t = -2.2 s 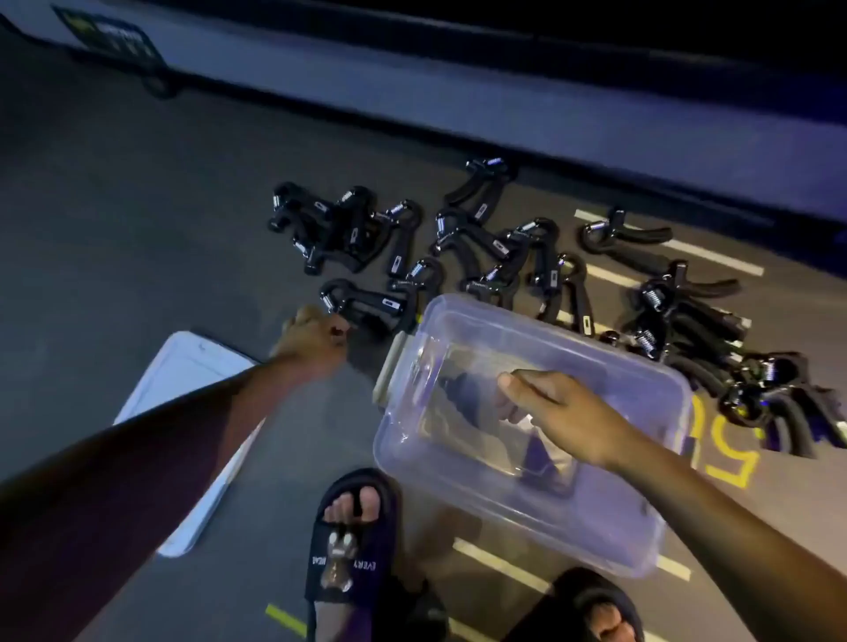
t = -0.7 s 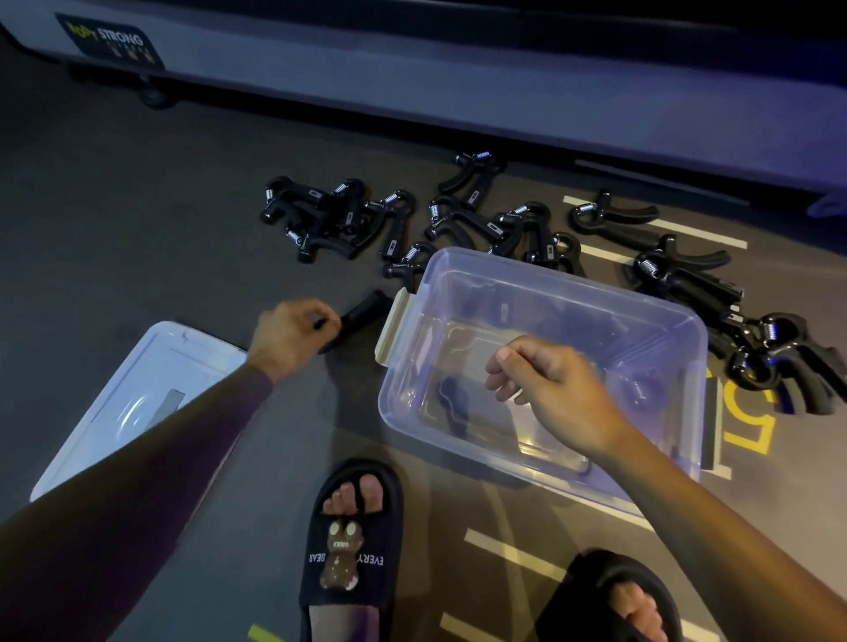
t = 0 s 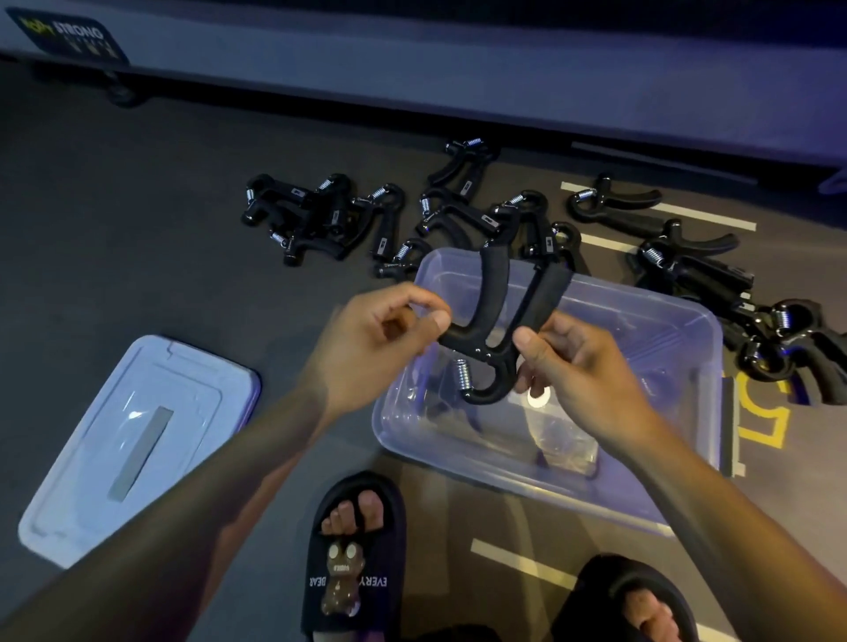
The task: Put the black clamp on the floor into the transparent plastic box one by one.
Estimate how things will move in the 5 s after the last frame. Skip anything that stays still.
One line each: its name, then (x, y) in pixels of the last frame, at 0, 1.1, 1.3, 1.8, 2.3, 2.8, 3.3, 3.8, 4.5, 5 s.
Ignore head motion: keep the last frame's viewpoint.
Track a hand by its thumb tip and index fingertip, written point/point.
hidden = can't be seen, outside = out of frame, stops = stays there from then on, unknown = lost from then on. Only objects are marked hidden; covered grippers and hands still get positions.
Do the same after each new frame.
transparent plastic box: (549, 390) (544, 445) (538, 444) (537, 446) (542, 432) (539, 447) (541, 442) (546, 450) (544, 447) (543, 443)
black hand-grip clamp: (498, 331) (453, 433) (451, 435) (451, 435) (451, 435) (451, 435) (451, 435) hidden hidden hidden
black hand-grip clamp: (525, 222) (525, 222) (525, 222) (525, 222) (538, 204) (538, 221) (502, 434) (460, 429) (453, 430) (453, 431)
left hand: (438, 314)/(445, 315) (416, 356)/(433, 301) (439, 330)/(443, 280) (448, 301)/(465, 293) (447, 301)/(466, 289) (446, 305)/(459, 293) stops
right hand: (516, 335)/(511, 342) (491, 385)/(496, 399) (551, 264)/(546, 277) (541, 243)/(547, 244) (548, 200)/(568, 192) (643, 164)/(631, 202) (538, 364)/(556, 386) (485, 373)/(493, 392) (465, 417)/(475, 365) (458, 415)/(480, 367)

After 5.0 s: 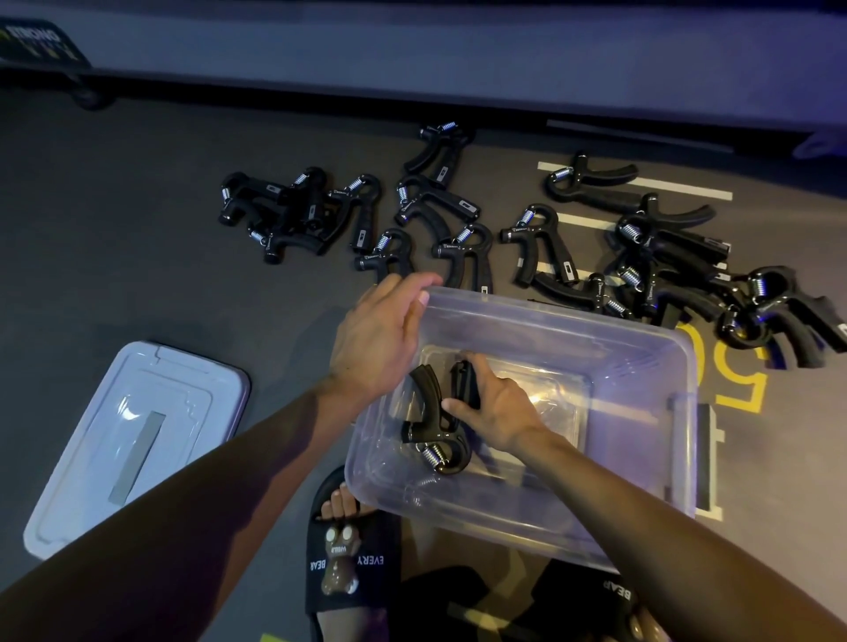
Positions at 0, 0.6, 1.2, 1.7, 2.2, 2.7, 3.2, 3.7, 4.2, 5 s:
black hand-grip clamp: (577, 293) (577, 293) (577, 293) (549, 293) (589, 232) (478, 417) (451, 423) (442, 422) stops
right hand: (443, 401)/(463, 353) (449, 414)/(471, 344) (574, 290)/(571, 290) (555, 320)/(548, 306) (618, 193)/(609, 170) (498, 367)/(478, 359) (481, 383)/(467, 375) (466, 405)/(481, 398) (459, 415)/(476, 411) (458, 459)/(474, 448)

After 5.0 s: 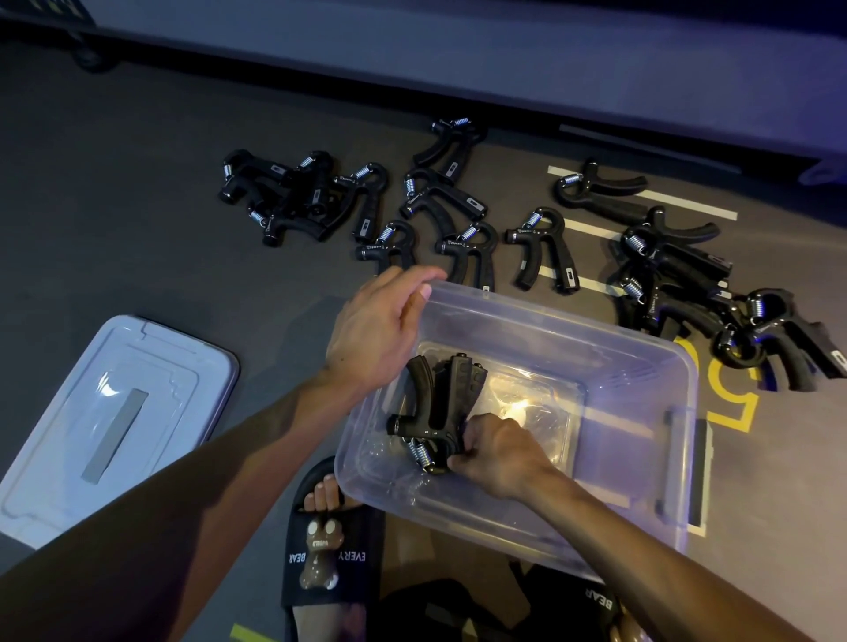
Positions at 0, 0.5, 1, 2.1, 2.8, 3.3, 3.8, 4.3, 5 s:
black hand-grip clamp: (544, 246) (544, 246) (544, 246) (535, 247) (519, 311) (441, 418) (433, 416) (431, 417) (428, 426)
right hand: (449, 458)/(465, 448) (442, 458)/(467, 454) (438, 452)/(454, 445) (547, 300)/(546, 273) (609, 273)/(582, 266) (462, 362)/(475, 382) (459, 389)/(480, 374) (451, 422)/(469, 398) (645, 330)/(644, 324)

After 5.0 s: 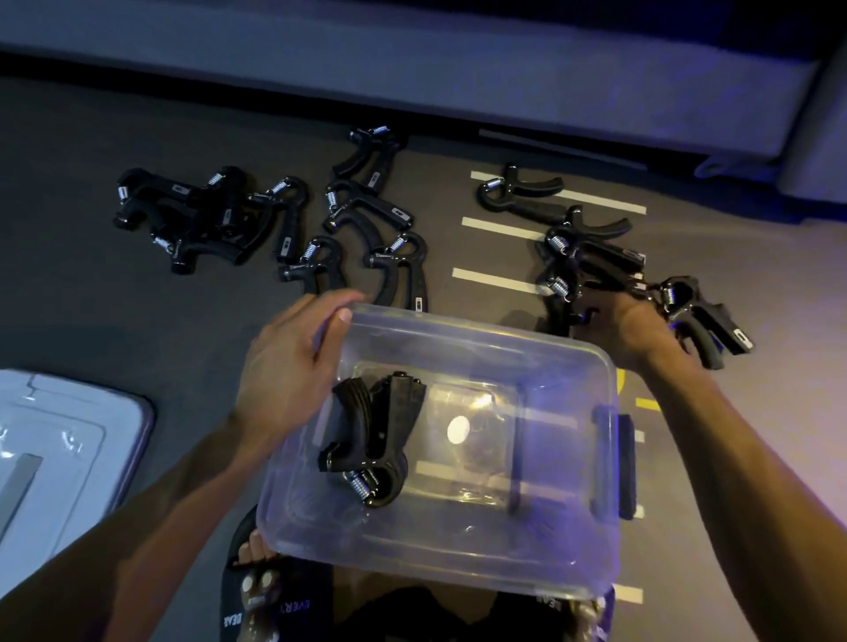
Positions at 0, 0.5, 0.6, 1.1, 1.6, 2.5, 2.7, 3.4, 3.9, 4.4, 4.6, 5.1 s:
transparent plastic box: (443, 447) (443, 449) (444, 450) (446, 462) (447, 466) (447, 466) (447, 466) (451, 445) (452, 447) (447, 467) (447, 464) (446, 452)
black hand-grip clamp: (572, 298) (578, 296) (578, 288) (427, 335) (395, 425) (409, 393) (415, 419) (358, 448) (361, 448) (353, 462) stops
left hand: (341, 309)/(358, 294) (341, 310)/(359, 295) (341, 309)/(357, 294) (317, 292)/(340, 275) (346, 332)/(372, 393) (380, 407)/(393, 429) (323, 359)/(324, 397) (319, 345)/(331, 297) (325, 319)/(340, 291) (316, 334)/(332, 302) (310, 322)/(337, 311) (345, 335)/(347, 322)
right hand: (571, 330)/(570, 323) (574, 303)/(578, 289) (592, 277)/(592, 273) (483, 287)/(490, 276) (503, 378)/(481, 317) (469, 346)/(440, 357) (460, 378)/(445, 383) (384, 410)/(393, 384) (376, 438)/(408, 404) (367, 454)/(390, 413) (369, 418)/(404, 396) (428, 318)/(427, 305)

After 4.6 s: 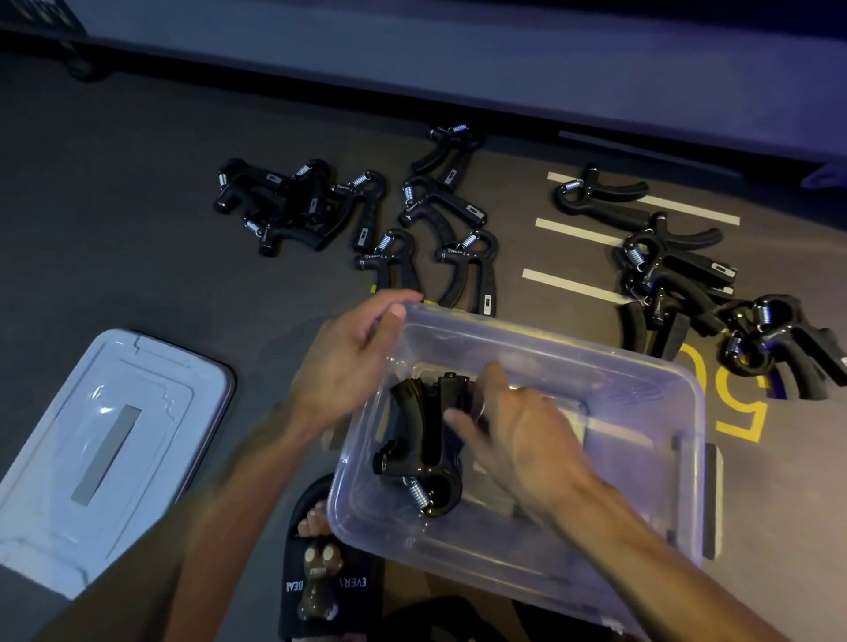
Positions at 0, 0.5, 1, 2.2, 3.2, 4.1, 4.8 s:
black hand-grip clamp: (390, 261) (390, 261) (389, 250) (432, 456) (420, 453) stops
black hand-grip clamp: (470, 267) (470, 267) (470, 267) (470, 267) (470, 267) (470, 267) (431, 278)
left hand: (397, 307)/(421, 299) (415, 325)/(417, 314) (398, 280)/(394, 280) (399, 330)/(417, 298) (393, 327)/(417, 298) (430, 295)/(440, 292) (416, 332)/(410, 323)
right hand: (445, 406)/(478, 388) (514, 312)/(512, 299) (519, 316)/(516, 295) (460, 436)/(466, 446) (431, 463)/(462, 458) (514, 291)/(515, 300) (506, 307)/(507, 313)

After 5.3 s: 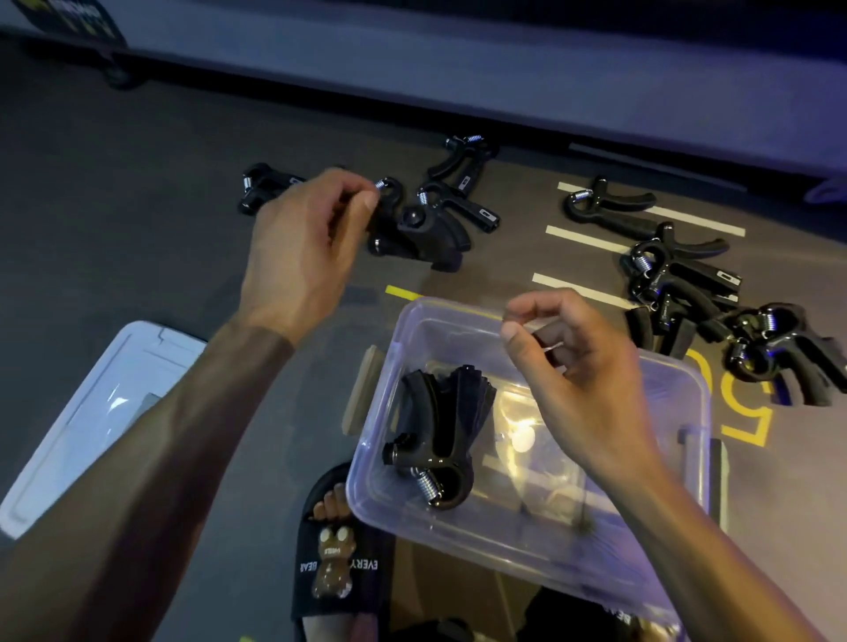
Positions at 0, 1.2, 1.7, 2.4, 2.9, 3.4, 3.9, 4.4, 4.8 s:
black hand-grip clamp: (413, 236) (438, 441) (433, 439) (432, 441) stops
black hand-grip clamp: (386, 193) (386, 193) (386, 193) (386, 193) (386, 193) (386, 222) (418, 211) (551, 433) (536, 463)
left hand: (364, 192)/(369, 196) (403, 318)/(418, 291) (402, 320)/(417, 292) (399, 304)/(423, 299) (394, 265)/(395, 246) (396, 260)/(396, 255) (371, 165)/(380, 159) (547, 345)/(550, 325) (460, 323)/(466, 279)
right hand: (507, 327)/(509, 317) (451, 440)/(477, 448) (443, 445)/(469, 443) (474, 376)/(493, 388) (510, 320)/(509, 328) (511, 330)/(510, 336) (533, 345)/(533, 325) (564, 418)/(564, 410) (552, 439)/(564, 448)

